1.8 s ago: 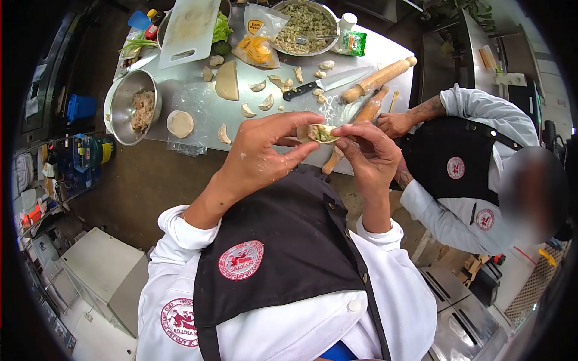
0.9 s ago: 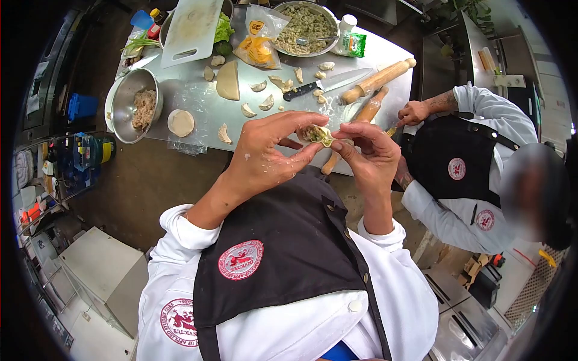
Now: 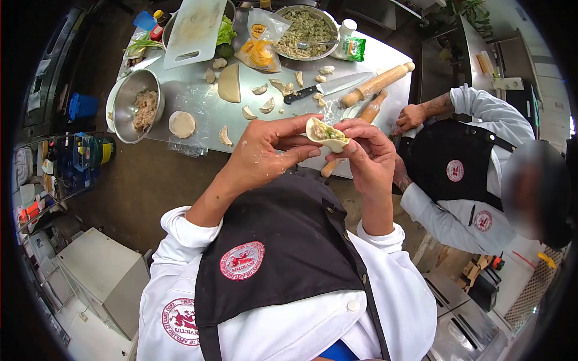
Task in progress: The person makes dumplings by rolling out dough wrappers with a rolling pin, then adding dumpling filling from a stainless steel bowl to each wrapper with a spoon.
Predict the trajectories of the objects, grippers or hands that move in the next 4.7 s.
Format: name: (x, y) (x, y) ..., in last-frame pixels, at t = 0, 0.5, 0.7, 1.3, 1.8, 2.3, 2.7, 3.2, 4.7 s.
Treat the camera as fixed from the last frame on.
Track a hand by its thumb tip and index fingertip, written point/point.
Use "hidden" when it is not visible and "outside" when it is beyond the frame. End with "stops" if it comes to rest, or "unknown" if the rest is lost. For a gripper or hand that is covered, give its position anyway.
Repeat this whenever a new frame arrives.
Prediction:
pleated dumpling with green filling: (327, 134) (318, 147) (315, 152) (320, 147) (319, 156) (319, 146) (320, 155) (316, 149) (311, 154)
left hand: (312, 156)/(319, 110) (315, 154)/(325, 129) (315, 155)/(325, 133) (315, 158)/(321, 136) (314, 160)/(322, 143) (307, 151)/(309, 126) (304, 155)/(312, 145) (308, 160)/(313, 136) (308, 165)/(310, 151)
right hand: (349, 145)/(344, 134) (334, 153)/(349, 122) (330, 155)/(341, 123) (331, 155)/(346, 130) (325, 169)/(336, 134) (332, 154)/(343, 125) (327, 162)/(338, 119) (328, 153)/(342, 117) (320, 171)/(334, 137)

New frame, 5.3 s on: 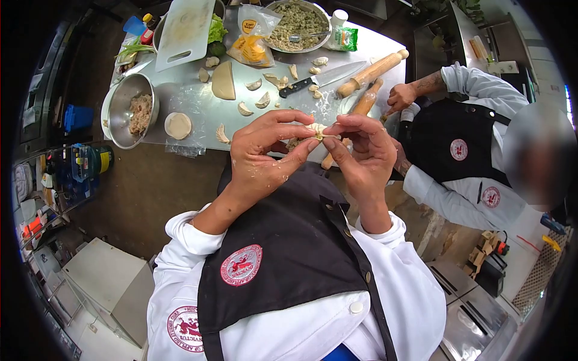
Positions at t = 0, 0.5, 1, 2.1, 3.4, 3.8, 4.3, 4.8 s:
pleated dumpling with green filling: (315, 132) (320, 139) (317, 137) (314, 137) (268, 124) (268, 113) (276, 114) (273, 114)
left hand: (307, 142)/(311, 128) (312, 147)/(314, 132) (314, 147)/(305, 117) (306, 143)/(308, 128) (230, 127)/(248, 137) (223, 152)/(224, 152) (274, 117)/(273, 113) (264, 125)/(263, 106)
right hand: (325, 145)/(339, 117) (322, 147)/(340, 115) (324, 143)/(327, 120) (321, 146)/(318, 132) (267, 129)/(265, 118) (279, 119)/(282, 107) (281, 119)/(283, 112) (287, 120)/(290, 117)

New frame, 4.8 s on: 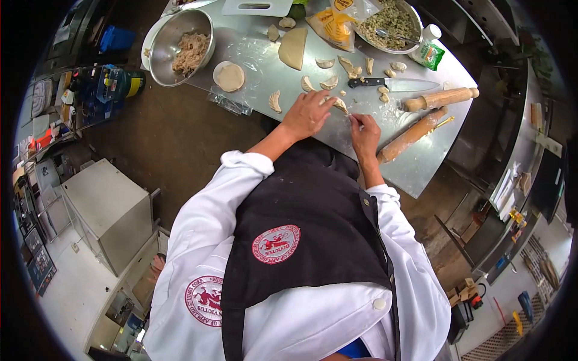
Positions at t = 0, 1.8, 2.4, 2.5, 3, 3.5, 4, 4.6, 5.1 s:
darker wooden rolling pin: (413, 134) (413, 134) (413, 134) (413, 134) (413, 134) (413, 134) (413, 134) (413, 134) (421, 148)
left hand: (330, 115)/(335, 95) (370, 106)/(384, 115) (359, 106)/(365, 116) (353, 106)/(360, 115) (386, 118)/(394, 125) (394, 135)/(397, 139) (393, 122)/(389, 135) (366, 147)/(371, 125) (382, 148)/(394, 123)
right hand: (352, 117)/(356, 115) (368, 126)/(379, 116) (382, 114)/(405, 116) (378, 115)/(401, 115) (363, 128)/(376, 119) (387, 129)/(379, 126) (371, 147)/(383, 128) (382, 139)/(402, 130) (407, 157)/(421, 162)

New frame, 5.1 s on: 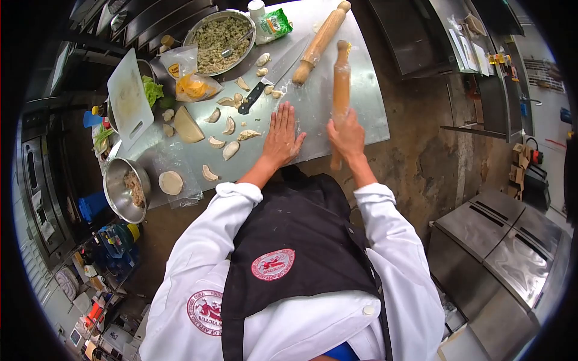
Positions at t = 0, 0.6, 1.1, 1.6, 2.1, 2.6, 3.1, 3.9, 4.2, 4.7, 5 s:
darker wooden rolling pin: (340, 99) (344, 50) (333, 52) stops
left hand: (305, 135)/(291, 108) (299, 144)/(292, 123) (286, 108)/(306, 108) (306, 141)/(312, 119) (233, 210)/(229, 205) (267, 287)/(266, 288) (293, 303)/(292, 303) (279, 275)/(275, 272) (300, 233)/(282, 220) (248, 263)/(245, 263) (201, 258)/(201, 258)
right hand: (332, 120)/(350, 111) (335, 53)/(352, 58) (287, 128)/(289, 110) (296, 114)/(299, 125) (292, 139)/(302, 114) (312, 129)/(330, 110) (280, 166)/(267, 152) (318, 187)/(306, 176) (284, 198)/(278, 202) (314, 196)/(321, 193) (334, 198)/(340, 195)

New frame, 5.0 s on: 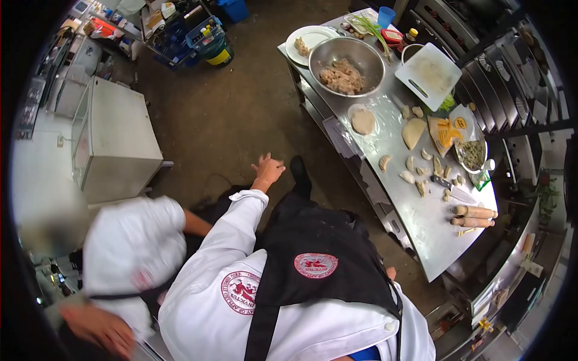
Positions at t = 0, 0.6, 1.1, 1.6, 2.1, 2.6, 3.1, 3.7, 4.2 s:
stack of round dough wrappers: (362, 121) (362, 121) (362, 121) (362, 121) (362, 121) (364, 119) (362, 110) (362, 105) (371, 109)
left hand: (280, 164)/(276, 163) (275, 69)/(272, 63) (291, 41)/(298, 30) (296, 43)/(305, 39) (292, 35)/(299, 29) (280, 48)/(283, 46) (244, 54)/(243, 54) (265, 46)/(265, 49) (247, 82)/(246, 85)
right hand: (379, 268)/(381, 271) (332, 200)/(334, 206) (309, 139)/(305, 149) (228, 141)/(230, 147) (232, 149)/(236, 153) (358, 125)/(367, 132) (362, 106)/(368, 114) (365, 106)/(366, 115) (391, 133)/(400, 138)

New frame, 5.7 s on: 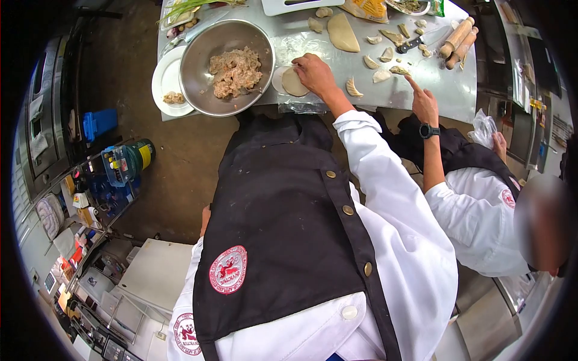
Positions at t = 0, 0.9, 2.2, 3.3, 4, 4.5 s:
single round dough wrapper: (294, 82) (296, 82) (295, 77) (232, 106) (199, 83) (169, 102)
left hand: (219, 202)/(220, 202) (216, 197)/(218, 196) (210, 191)/(210, 191) (206, 91)/(250, 78) (224, 121)/(234, 107) (179, 113)/(180, 93)
right hand: (297, 69)/(296, 65) (295, 71)/(293, 67) (305, 91)/(301, 88) (236, 139)/(227, 128) (201, 81)/(206, 76) (176, 97)/(185, 95)

